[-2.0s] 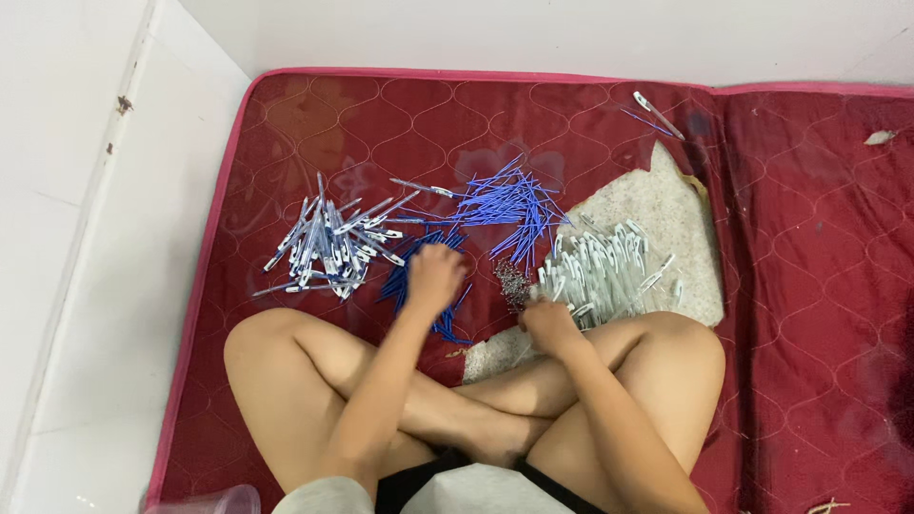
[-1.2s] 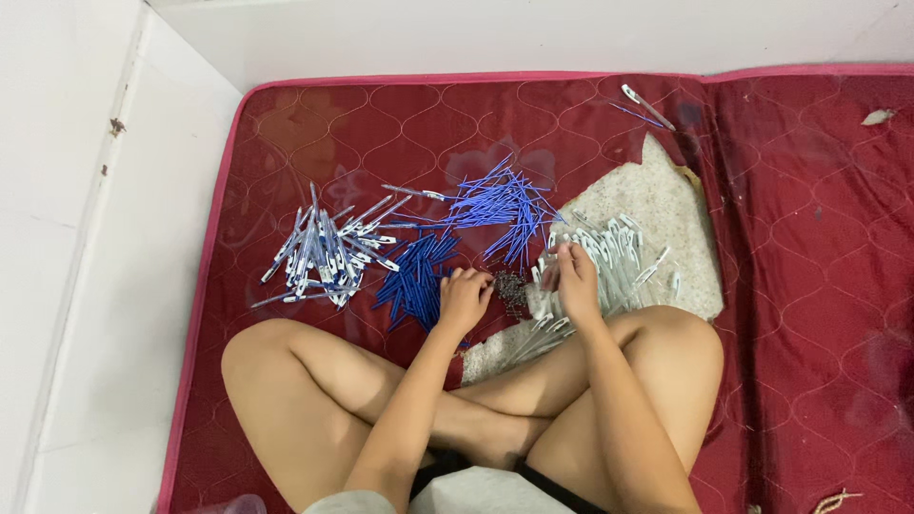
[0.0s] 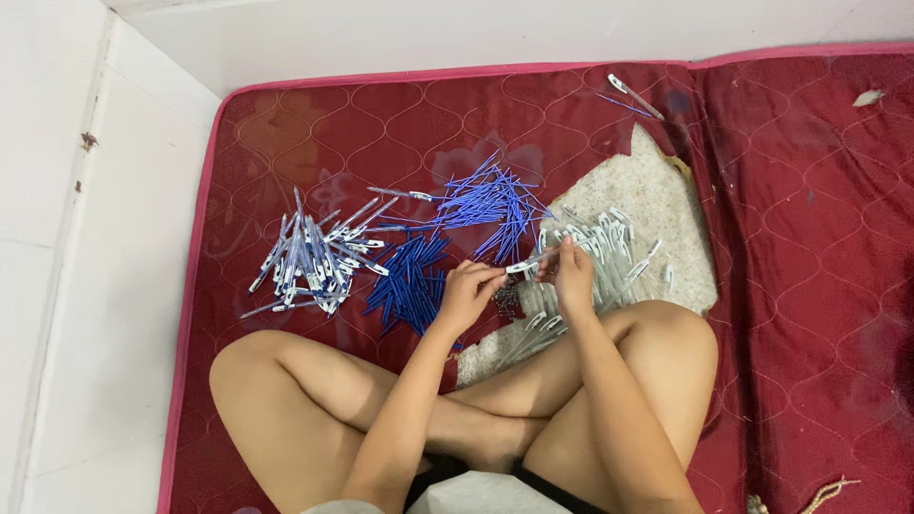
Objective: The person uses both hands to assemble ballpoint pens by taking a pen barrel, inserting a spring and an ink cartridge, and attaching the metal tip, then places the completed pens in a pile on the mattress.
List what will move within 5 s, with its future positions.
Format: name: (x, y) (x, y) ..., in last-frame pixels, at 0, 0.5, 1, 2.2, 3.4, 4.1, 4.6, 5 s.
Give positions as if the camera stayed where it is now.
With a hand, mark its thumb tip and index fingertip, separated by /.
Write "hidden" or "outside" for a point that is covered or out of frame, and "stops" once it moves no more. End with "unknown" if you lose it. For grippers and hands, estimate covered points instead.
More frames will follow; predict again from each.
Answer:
clear pen barrel with white clip: (531, 263) (505, 260) (502, 254) (511, 270) (504, 300) (494, 301) stops
thin blue ink cartridge: hidden hidden hidden (459, 270) (482, 296) (474, 295) stops
dark blue pen plunger: hidden hidden hidden hidden (457, 299) (451, 282) stops
left hand: (504, 277)/(508, 273) (479, 268)/(482, 263) (465, 219)/(487, 215) (433, 274)/(437, 272) (460, 303)/(456, 302) (453, 275)/(456, 278) (455, 276)/(456, 272) (459, 277)/(453, 268)
right hand: (570, 234)/(546, 249) (535, 240)/(523, 248) (508, 270)/(500, 257) (501, 269)/(497, 262) (496, 301)/(486, 294) (483, 298)/(471, 291) stops

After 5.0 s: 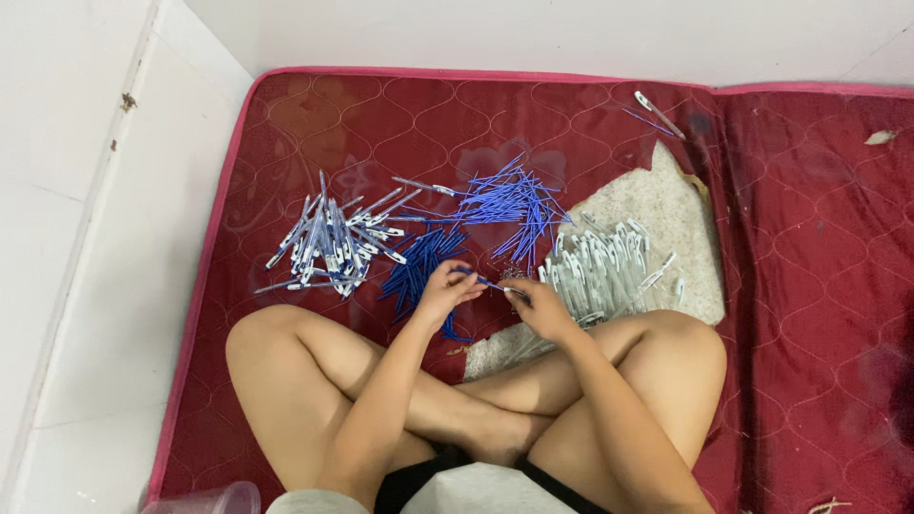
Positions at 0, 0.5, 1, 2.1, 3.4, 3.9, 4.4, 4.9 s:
clear pen barrel with white clip: (516, 294) (512, 300) (496, 279) hidden hidden hidden hidden hidden
clear pen barrel with white clip: hidden hidden hidden (514, 281) (520, 272) (517, 270) (509, 289) (542, 268)
left hand: (479, 272)/(473, 263) (498, 291)/(507, 295) (474, 284)/(480, 284) (491, 291)/(490, 287) (500, 281)/(506, 272) (494, 274)/(497, 267) (509, 283)/(504, 276) (496, 250)/(488, 249)
right hand: (505, 292)/(494, 282) (499, 305)/(498, 295) (497, 309)/(506, 258) (517, 287)/(514, 282) (544, 259)/(542, 259) (537, 260)/(534, 258) (498, 307)/(499, 298) (530, 261)/(532, 275)

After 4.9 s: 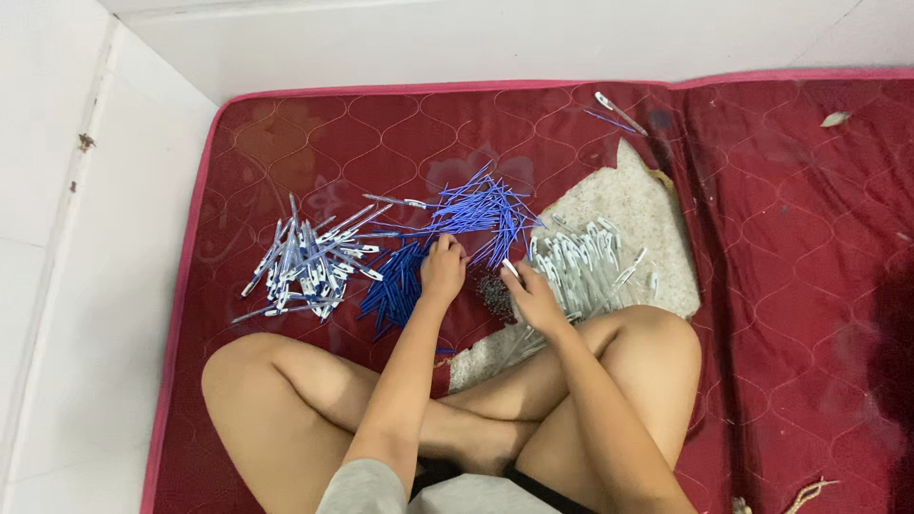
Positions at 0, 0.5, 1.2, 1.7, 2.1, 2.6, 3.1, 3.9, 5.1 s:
clear pen barrel with white clip: (514, 273) (509, 276) (501, 285) (497, 292) (477, 315) (487, 300) (484, 297) (477, 300) (479, 308)
thin blue ink cartridge: hidden (476, 254) (456, 283) (456, 291) (459, 308) (471, 295) (466, 290) (459, 296) hidden
left hand: (470, 258)/(462, 258) (478, 258)/(470, 256) (433, 293)/(433, 289) (434, 293)/(434, 292) (460, 305)/(455, 297) (443, 286)/(440, 283) (455, 290)/(453, 285) (438, 273)/(439, 259) (475, 316)/(475, 312)
right hand: (501, 267)/(505, 280) (503, 269)/(505, 286) (498, 285)/(488, 277) (493, 292)/(484, 284) (478, 320)/(458, 304) (494, 305)/(474, 291) (493, 299)/(468, 282) (483, 303)/(460, 290) (480, 310)/(473, 307)

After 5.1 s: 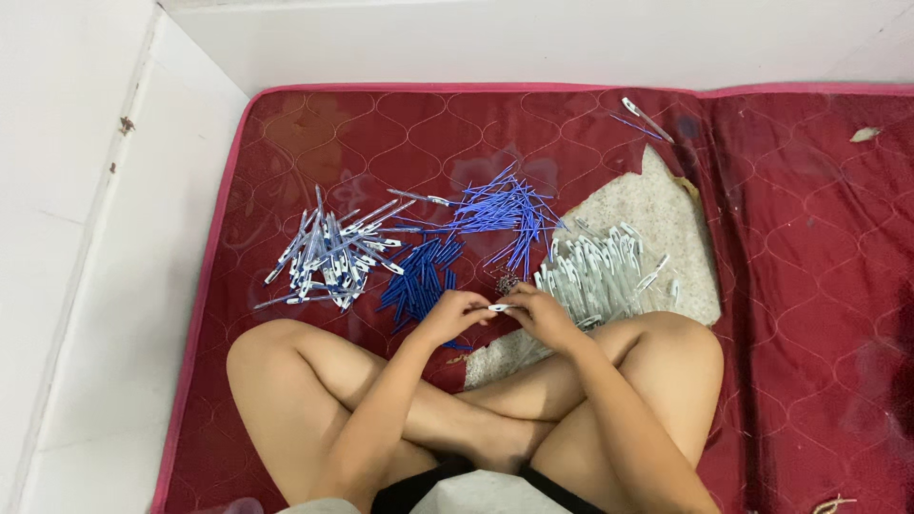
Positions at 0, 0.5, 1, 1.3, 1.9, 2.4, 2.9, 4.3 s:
clear pen barrel with white clip: (501, 307) (336, 266) hidden hidden hidden hidden hidden hidden
clear pen barrel with white clip: hidden hidden (500, 325) (528, 277) (527, 279) (494, 280) (530, 275) (515, 300)
thin blue ink cartridge: hidden hidden hidden hidden hidden hidden (496, 256) (481, 290)
left hand: (498, 315)/(497, 311) (351, 264)/(316, 259) (488, 282)/(489, 274) (494, 283)/(488, 278) (503, 290)/(506, 286) (472, 257)/(475, 255) (491, 265)/(483, 263) (462, 285)/(465, 284)
right hand: (503, 309)/(495, 305) (524, 343)/(514, 343) (505, 327)/(505, 323) (554, 261)/(555, 258) (555, 261)/(554, 259) (508, 295)/(513, 285) (520, 275)/(518, 282) (506, 304)/(489, 289)

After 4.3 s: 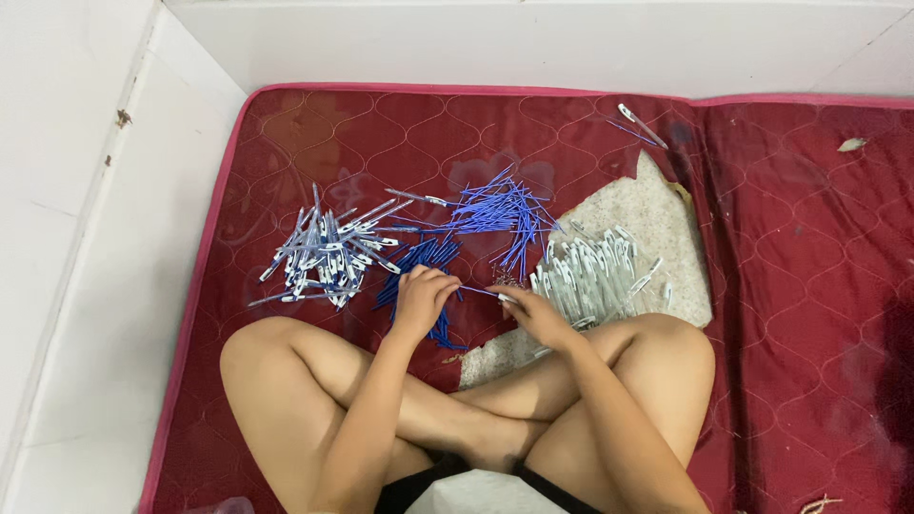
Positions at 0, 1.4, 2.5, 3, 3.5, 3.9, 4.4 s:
left hand: (459, 285)/(462, 284) (456, 271)/(446, 246) (457, 266)/(455, 257) stops

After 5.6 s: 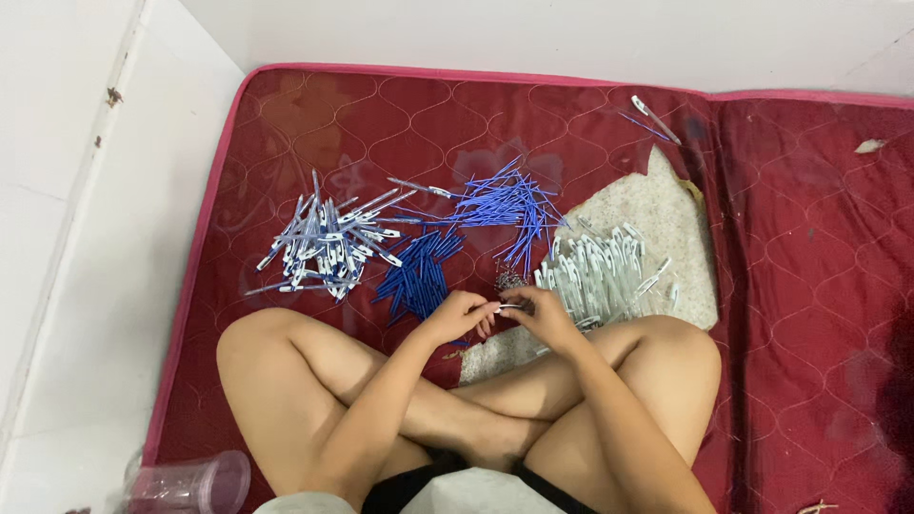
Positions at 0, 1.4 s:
left hand: (498, 306)/(497, 324) (492, 299)/(493, 297)
right hand: (498, 312)/(497, 294) (515, 299)/(514, 291)

